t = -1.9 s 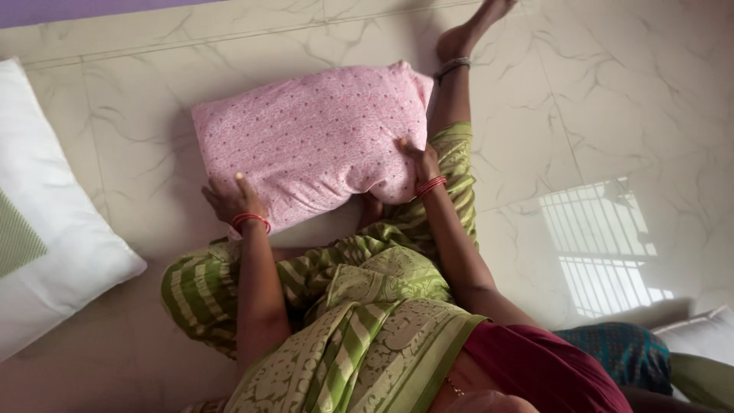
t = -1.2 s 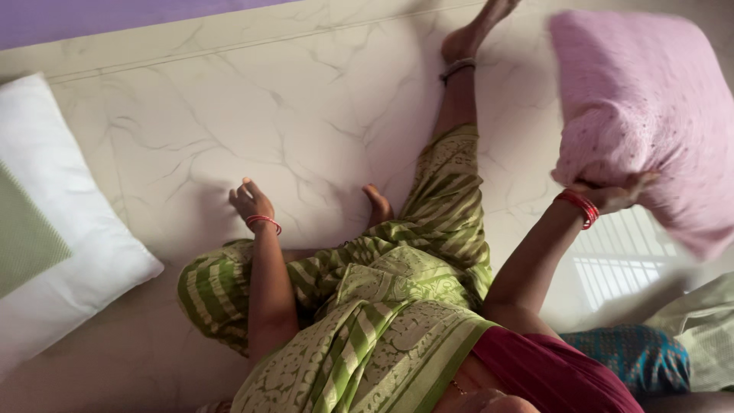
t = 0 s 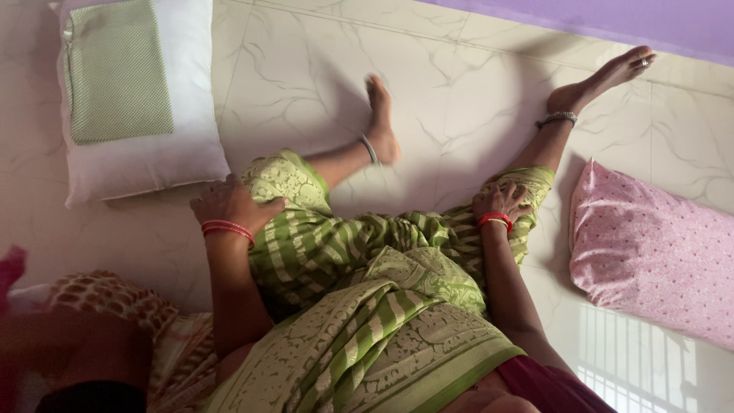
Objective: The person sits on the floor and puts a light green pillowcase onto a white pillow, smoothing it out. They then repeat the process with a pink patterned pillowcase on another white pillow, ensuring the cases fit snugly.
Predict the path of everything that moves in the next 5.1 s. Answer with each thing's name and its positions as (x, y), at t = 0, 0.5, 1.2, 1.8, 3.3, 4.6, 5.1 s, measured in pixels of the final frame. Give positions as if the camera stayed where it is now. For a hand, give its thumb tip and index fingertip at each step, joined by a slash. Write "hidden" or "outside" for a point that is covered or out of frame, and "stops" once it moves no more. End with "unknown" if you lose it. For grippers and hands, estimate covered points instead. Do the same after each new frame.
white pillow: (143, 94) (143, 94) (130, 100) (155, 106) (346, 108) (425, 95) (425, 95)
light green checked pillowcase: (119, 71) (119, 71) (119, 71) (134, 94) (353, 88) (436, 87) (433, 106)
left hand: (288, 205)/(230, 178) (300, 184)/(292, 174) (209, 172)/(162, 181) (240, 176)/(231, 172) (362, 163)/(353, 149) (377, 169)/(379, 168) (383, 174)/(382, 172)
right hand: (480, 199)/(490, 187) (478, 200)/(489, 188) (480, 200)/(492, 185) (481, 197)/(492, 183) (479, 201)/(488, 191) (453, 154)/(455, 138) (451, 140)/(448, 142)

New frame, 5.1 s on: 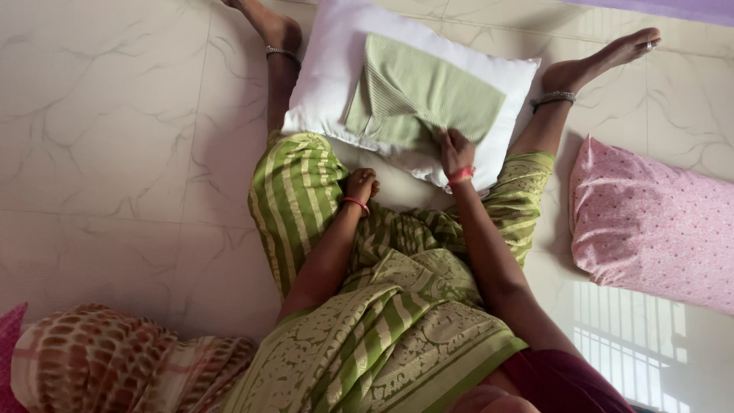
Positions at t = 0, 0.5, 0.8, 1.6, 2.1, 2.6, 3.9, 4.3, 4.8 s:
light green checked pillowcase: (424, 96) (412, 154) (419, 157) (423, 167) (453, 169) (425, 158) (359, 144) (358, 149) (330, 176)
left hand: (377, 170)/(376, 168) (373, 167)/(375, 166) (363, 160)/(365, 160) (363, 165)/(352, 155) (362, 158)/(363, 146) (280, 151)/(274, 141) (254, 185)/(223, 178) (216, 170)/(195, 166) (130, 133)/(116, 139)
right hand: (444, 131)/(442, 133) (485, 172)/(477, 169) (502, 170)/(512, 168) (476, 165)/(498, 148) (539, 171)/(557, 147) (555, 178)/(572, 149) (499, 191)/(489, 177) (519, 187)/(514, 179) (507, 145)/(501, 144)

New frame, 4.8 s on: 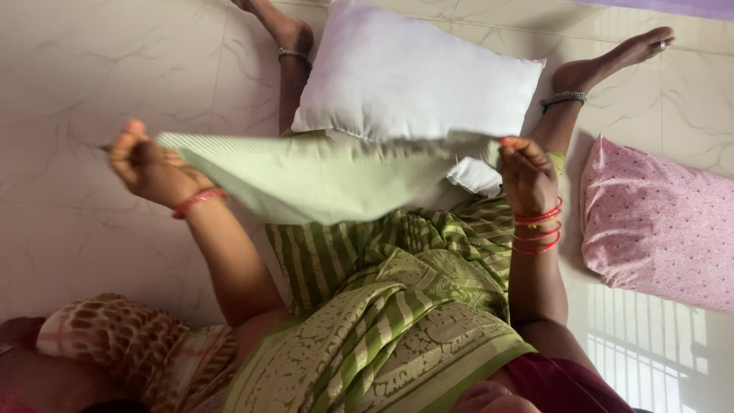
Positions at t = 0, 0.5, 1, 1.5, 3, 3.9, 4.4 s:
white pillow: (419, 87) (419, 87) (419, 87) (432, 88) (526, 168) (529, 168) (532, 169)
light green checked pillowcase: (333, 174) (348, 127) (318, 129) (318, 134) (287, 144) stops
left hand: (142, 132)/(129, 138) (236, 140)/(186, 123) (313, 149)/(321, 145) (311, 154)/(319, 149) outside outside/(434, 408) outside/(429, 403)
right hand: (511, 144)/(506, 143) (480, 183)/(469, 175) (395, 173)/(399, 139) (438, 130)/(423, 107) (436, 197)/(427, 155) (438, 197)/(428, 153) (427, 205)/(426, 161)

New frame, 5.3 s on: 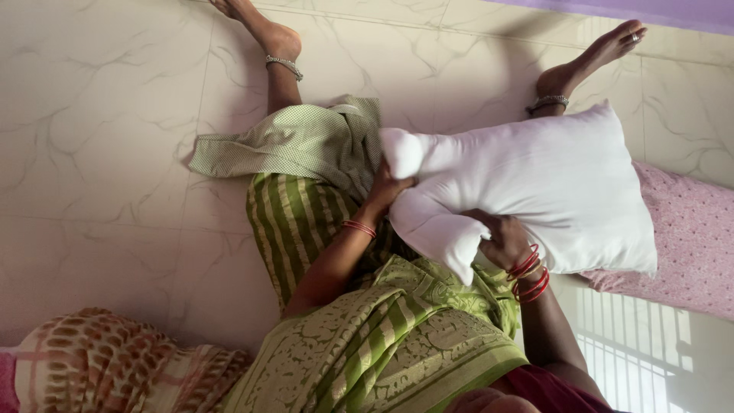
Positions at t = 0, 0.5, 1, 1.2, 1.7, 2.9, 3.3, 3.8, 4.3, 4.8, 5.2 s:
white pillow: (533, 193) (542, 195) (548, 184) (549, 186) (545, 186) (529, 176) (555, 180) (564, 175) (514, 177) (504, 172) (492, 182)
light green checked pillowcase: (303, 143) (303, 143) (306, 139) (305, 139) (309, 137) (510, 103) (519, 80) (538, 69) (390, 124) (374, 123) (362, 123)
left hand: (424, 177)/(412, 147) (441, 198)/(455, 183) (377, 171)/(378, 155) (377, 163)/(369, 139) (341, 142)/(331, 126) (485, 201)/(487, 194) (430, 136)/(412, 101) (452, 220)/(456, 221) (433, 154)/(425, 144) (397, 148)/(385, 132) (393, 152)/(385, 130)
right hand: (483, 239)/(461, 213) (460, 215)/(455, 145) (428, 199)/(416, 170) (435, 199)/(418, 170) (431, 202)/(417, 171) (413, 152)/(427, 128) (491, 118)/(505, 105) (517, 66)/(519, 66) (400, 132)/(401, 140) (409, 136)/(412, 105) (454, 146)/(472, 101)

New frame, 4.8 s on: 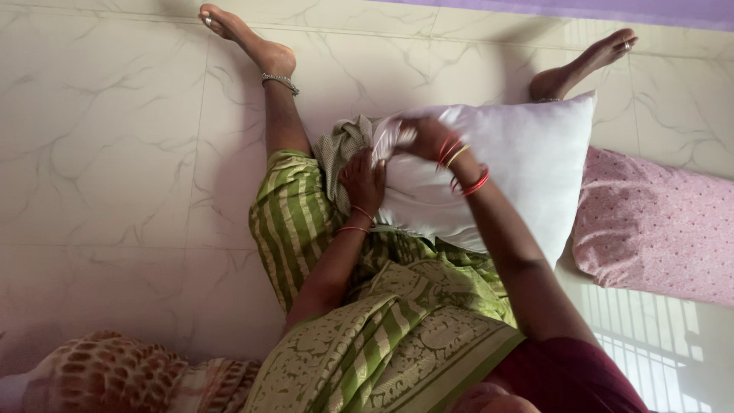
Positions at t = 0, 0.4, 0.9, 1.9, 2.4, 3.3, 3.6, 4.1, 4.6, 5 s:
white pillow: (487, 181) (477, 191) (454, 211) (475, 229) (486, 196) (490, 188) (484, 181) (432, 188) (454, 206) (454, 203)
light green checked pillowcase: (346, 151) (339, 151) (344, 136) (375, 171) (373, 133) (382, 128) (383, 124) (392, 102) (378, 135) (458, 88)
left hand: (381, 163)/(369, 148) (378, 167)/(368, 147) (331, 153)/(328, 155) (454, 234)/(452, 228) (435, 196)/(435, 189) (382, 211)/(372, 204) (388, 204)/(379, 209) (360, 151)/(355, 153) (434, 224)/(424, 231) (423, 200)/(415, 202)
right hand: (392, 152)/(393, 121) (437, 159)/(451, 113) (420, 230)/(391, 203) (441, 201)/(437, 216) (427, 165)/(434, 146) (427, 214)/(436, 142) (436, 176)/(440, 129) (423, 143)/(435, 144) (441, 137)/(445, 138) (489, 143)/(485, 139)

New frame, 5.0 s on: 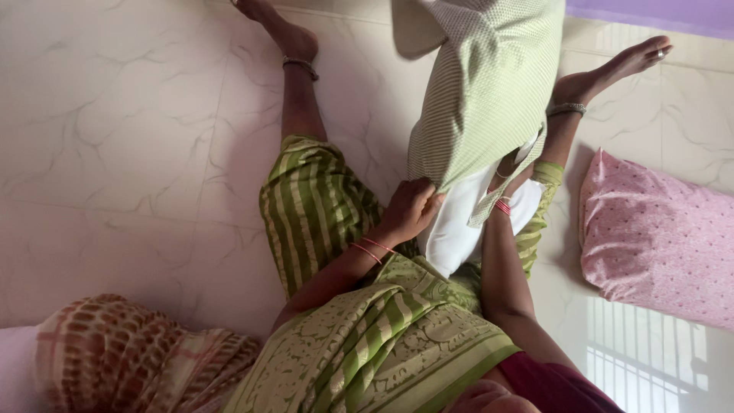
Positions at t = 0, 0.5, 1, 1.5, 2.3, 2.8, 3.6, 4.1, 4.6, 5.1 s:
white pillow: (468, 201) (446, 197) (460, 200) (462, 202) (441, 197) (447, 182) (429, 178) (431, 167) (437, 150) (378, 134)
light green checked pillowcase: (484, 83) (391, 100) (384, 102) (391, 110) (413, 103) (417, 90) (411, 90) (398, 91) (376, 94) (382, 51)
left hand: (438, 194)/(430, 196) (376, 176)/(364, 162) (453, 121)/(451, 88) (459, 160)/(467, 159) (458, 186)/(457, 177) (381, 166)/(376, 152) (392, 173)/(393, 176) (402, 199)/(390, 209) (420, 201)/(413, 222) (403, 215)/(398, 156)
right hand: (509, 143)/(506, 139) (426, 163)/(432, 159) (411, 183)/(415, 177) (403, 189)/(409, 178) (417, 167)/(430, 153) (508, 167)/(535, 157) (416, 220)/(435, 163) (441, 152)/(446, 153) (432, 140)/(450, 112) (410, 170)/(435, 134)

